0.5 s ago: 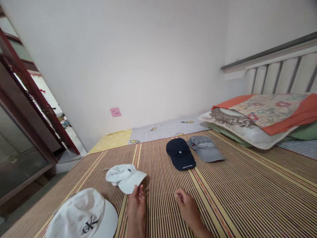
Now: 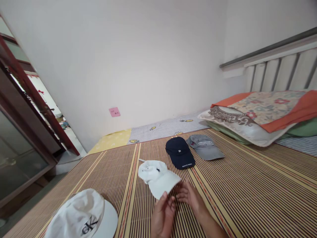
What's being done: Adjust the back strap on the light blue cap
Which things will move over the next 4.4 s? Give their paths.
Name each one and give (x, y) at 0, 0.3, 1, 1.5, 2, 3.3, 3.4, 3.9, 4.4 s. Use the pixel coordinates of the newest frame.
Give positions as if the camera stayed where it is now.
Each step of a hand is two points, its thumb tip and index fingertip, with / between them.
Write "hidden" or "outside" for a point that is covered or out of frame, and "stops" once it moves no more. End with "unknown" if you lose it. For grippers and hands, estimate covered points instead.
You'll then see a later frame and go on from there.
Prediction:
light blue baseball cap: (158, 177) (169, 185) (166, 187) (161, 187) (172, 194) (181, 210) (181, 210) (172, 207) (172, 207)
left hand: (168, 193)/(165, 190) (181, 199)/(185, 198) (159, 189)/(162, 182) (151, 190)/(147, 178) (158, 194)/(160, 185) (178, 221)/(179, 207) (179, 227)/(180, 213) (160, 203)/(155, 207) (162, 207)/(159, 212)
right hand: (184, 177)/(177, 185) (186, 178)/(181, 181) (183, 186)/(181, 186) (183, 196)/(180, 190) (186, 182)/(185, 183) (188, 187)/(185, 184) (188, 186)/(185, 182) (180, 207)/(178, 207) (183, 207)/(187, 206)

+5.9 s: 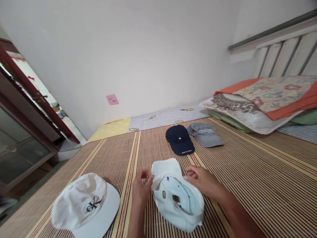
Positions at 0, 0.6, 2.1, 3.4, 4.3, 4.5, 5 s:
left hand: (152, 175)/(148, 172) (154, 187)/(157, 181) (165, 186)/(160, 189) (164, 188)/(165, 194) (164, 189)/(164, 195) (164, 187)/(165, 195) (166, 189)/(163, 197)
right hand: (184, 176)/(184, 174) (191, 184)/(184, 180) (185, 197)/(178, 196) (170, 182)/(176, 189) (171, 188)/(176, 194) (172, 189)/(174, 195) (174, 192)/(179, 198)

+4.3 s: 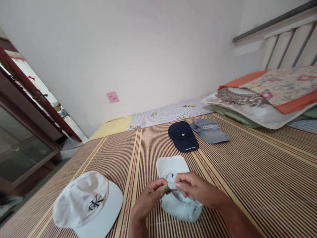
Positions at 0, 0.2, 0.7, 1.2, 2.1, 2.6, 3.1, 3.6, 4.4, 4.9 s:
left hand: (169, 188)/(169, 193) (168, 185)/(170, 193) (171, 187)/(168, 195) (173, 190)/(169, 197) (172, 186)/(168, 197) (173, 186)/(169, 196) (173, 189)/(172, 199) (177, 191)/(172, 199) (178, 195)/(174, 198) (178, 192)/(175, 198)
right hand: (176, 186)/(181, 192) (177, 187)/(180, 193) (180, 190)/(185, 196) (178, 189)/(183, 196) (176, 188)/(178, 190) (172, 187)/(176, 192) (182, 194)/(183, 195) (180, 195)/(180, 196) (181, 196)/(183, 200) (181, 194)/(183, 197)

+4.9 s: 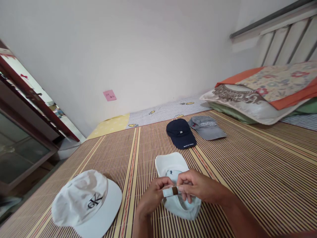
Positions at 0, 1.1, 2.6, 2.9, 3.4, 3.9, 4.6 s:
left hand: (176, 188)/(173, 193) (176, 185)/(174, 193) (178, 189)/(175, 194) (178, 189)/(175, 194) (179, 189)/(176, 194) (178, 189)/(176, 193) (180, 206)/(177, 194)
right hand: (179, 190)/(181, 193) (183, 191)/(180, 192) (186, 194)/(183, 196) (185, 194)/(181, 196) (185, 193)/(181, 195) (184, 193)/(180, 195) (194, 185)/(189, 183)

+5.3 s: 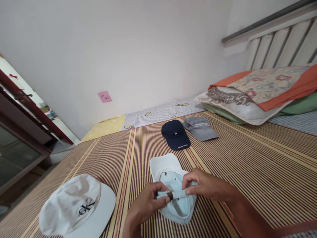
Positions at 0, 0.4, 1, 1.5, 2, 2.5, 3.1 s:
left hand: (173, 200)/(169, 199) (175, 202)/(169, 198) (175, 195)/(172, 200) (174, 194)/(172, 200) (174, 195)/(171, 198) (172, 186)/(171, 197) (174, 191)/(171, 195)
right hand: (188, 194)/(185, 196) (188, 190)/(185, 192) (189, 189)/(186, 191) (188, 189)/(185, 191) (181, 193)/(175, 189) (173, 195)/(182, 194) (177, 189)/(182, 196)

